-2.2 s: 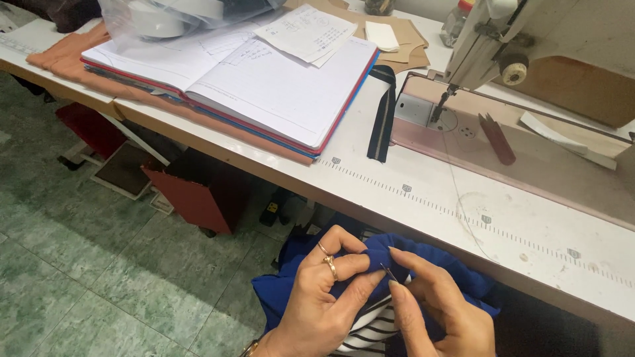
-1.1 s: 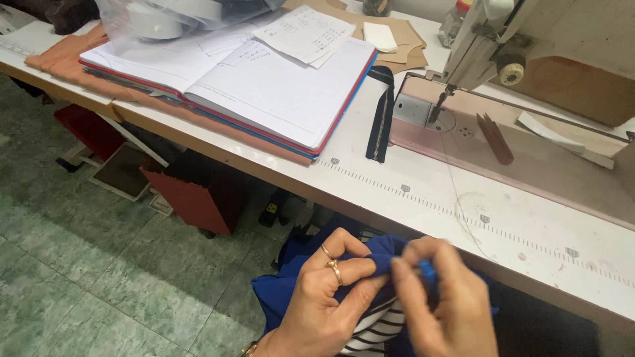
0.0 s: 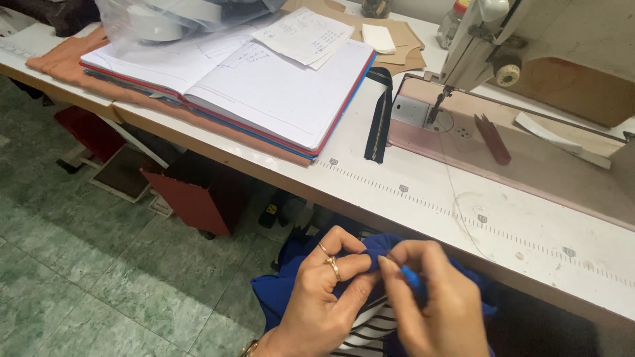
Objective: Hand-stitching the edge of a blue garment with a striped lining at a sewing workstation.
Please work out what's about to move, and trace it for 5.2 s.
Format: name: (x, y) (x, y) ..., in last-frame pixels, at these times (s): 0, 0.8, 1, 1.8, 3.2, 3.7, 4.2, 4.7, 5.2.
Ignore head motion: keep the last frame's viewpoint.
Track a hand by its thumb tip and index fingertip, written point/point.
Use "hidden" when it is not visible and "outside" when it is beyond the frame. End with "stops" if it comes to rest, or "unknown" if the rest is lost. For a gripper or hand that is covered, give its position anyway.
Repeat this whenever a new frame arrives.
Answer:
blue-handled seam ripper: (410, 277) (418, 277) (404, 277) (392, 281) (390, 279) (391, 276) (396, 278) (446, 269) (494, 260)
left hand: (378, 270)/(382, 276) (371, 262)/(377, 267) (370, 265)/(380, 262) (374, 266)/(378, 264) (375, 266)/(377, 262) (377, 267)/(378, 266) stops
right hand: (386, 267)/(392, 268) (427, 274)/(405, 263) (406, 286)/(395, 263) (395, 290)/(390, 262) (394, 289)/(389, 261) (395, 280)/(388, 257) (401, 284)/(391, 260) (425, 276)/(409, 255) (466, 241)/(457, 253)

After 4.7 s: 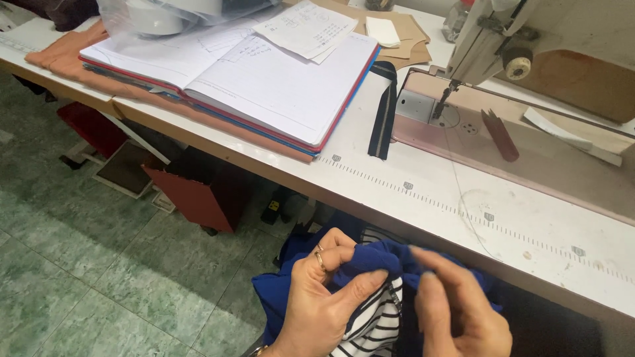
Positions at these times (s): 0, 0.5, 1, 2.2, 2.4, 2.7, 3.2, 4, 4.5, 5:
blue garment with striped lining: (387, 293) (389, 292) (385, 294) (382, 295) (383, 295) (385, 296) (395, 311) (398, 301) (384, 331) (394, 332)
blue-handled seam ripper: (451, 268) (501, 259) (399, 281) (398, 279) (413, 278) (400, 281) (420, 278) (400, 347) (431, 316) (446, 299)
left hand: (386, 270)/(386, 264) (384, 271)/(386, 265) (381, 269)/(384, 268) (382, 272)/(381, 275) (382, 271)/(383, 271) (384, 270)/(385, 270) (399, 327)/(412, 319) (348, 274)/(384, 259) (391, 301)/(388, 271) (393, 307)/(366, 319)
right hand: (430, 276)/(413, 253) (472, 240)/(462, 252) (404, 291)/(396, 267) (399, 286)/(395, 256) (420, 284)/(398, 256) (403, 289)/(397, 256) (423, 306)/(386, 285) (368, 345)/(355, 316) (401, 310)/(402, 328) (419, 293)/(423, 309)

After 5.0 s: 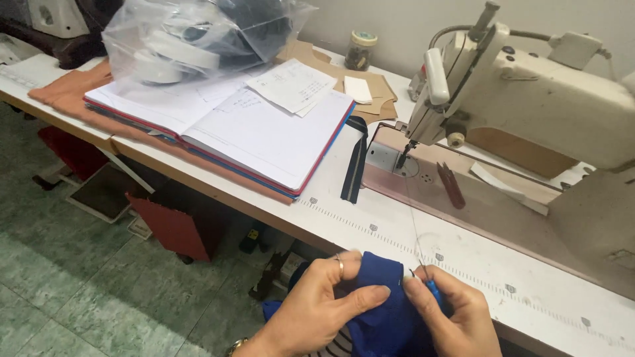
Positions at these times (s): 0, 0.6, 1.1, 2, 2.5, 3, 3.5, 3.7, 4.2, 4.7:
blue garment with striped lining: (385, 312) (389, 325) (393, 326) (385, 316) (385, 317) (386, 316) (390, 308) (387, 309) stops
blue-handled seam ripper: (432, 287) (423, 287) (429, 285) (400, 297) (399, 296) (395, 296) (419, 292) (403, 292) (398, 294) (396, 293)
left hand: (384, 286)/(360, 298) (400, 295)/(396, 285) (403, 294)/(385, 305) (381, 290)/(388, 288) (378, 289)/(377, 302) (376, 292)/(341, 319) (381, 284)/(387, 276) (380, 285)/(387, 279) (379, 285)/(382, 289) (378, 284)/(382, 288)
right hand: (408, 281)/(412, 296) (404, 273)/(396, 291) (406, 272)/(404, 298) (405, 307)/(399, 292) (402, 308)/(396, 294) (406, 305)/(395, 291) (434, 293)/(411, 273) (413, 301)/(397, 279) (408, 304)/(397, 281) (408, 302)/(393, 281)

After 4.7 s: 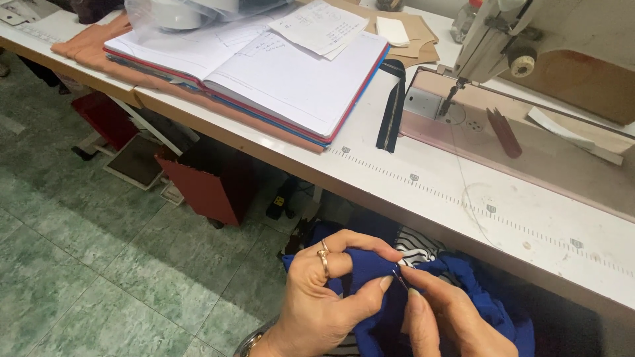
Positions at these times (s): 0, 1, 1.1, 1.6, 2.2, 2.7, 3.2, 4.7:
blue garment with striped lining: (394, 302) (388, 304) (389, 304) (389, 302) (388, 306) (385, 311) (384, 312) (385, 306)
left hand: (387, 276)/(391, 280) (388, 277)/(395, 273) (388, 275)/(395, 268) (383, 275)/(392, 273) (386, 275)/(391, 281) (389, 280)/(395, 279) (391, 278)/(395, 272) (386, 275)/(393, 274)
right hand: (417, 295)/(402, 273) (420, 292)/(404, 273) (418, 290)/(402, 272) (411, 294)/(398, 271) (407, 291)/(399, 271) stops

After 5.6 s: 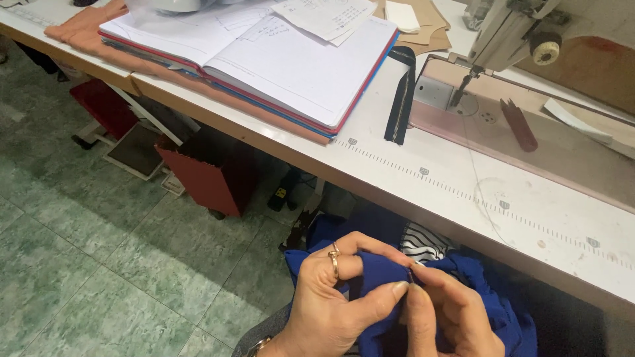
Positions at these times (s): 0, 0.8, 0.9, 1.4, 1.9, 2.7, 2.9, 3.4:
blue garment with striped lining: (396, 317) (387, 303) (387, 303) (407, 297) (397, 300) (392, 300) stops
blue-handled seam ripper: (412, 282) (412, 291) (412, 291) (460, 278) (406, 281) (399, 280) (397, 277) (403, 278)
left hand: (401, 283)/(407, 279) (393, 278)/(398, 278) (397, 276)/(391, 289) (394, 276)/(397, 274) (388, 271)/(372, 293) (385, 272)/(372, 291) (385, 270)/(388, 277) (388, 268)/(388, 274)
right hand: (414, 285)/(416, 270) (421, 271)/(397, 263) (419, 269)/(394, 258) (475, 254)/(440, 262) (414, 285)/(403, 269) (404, 287)/(400, 267) (407, 283)/(399, 260) (412, 282)/(397, 265)

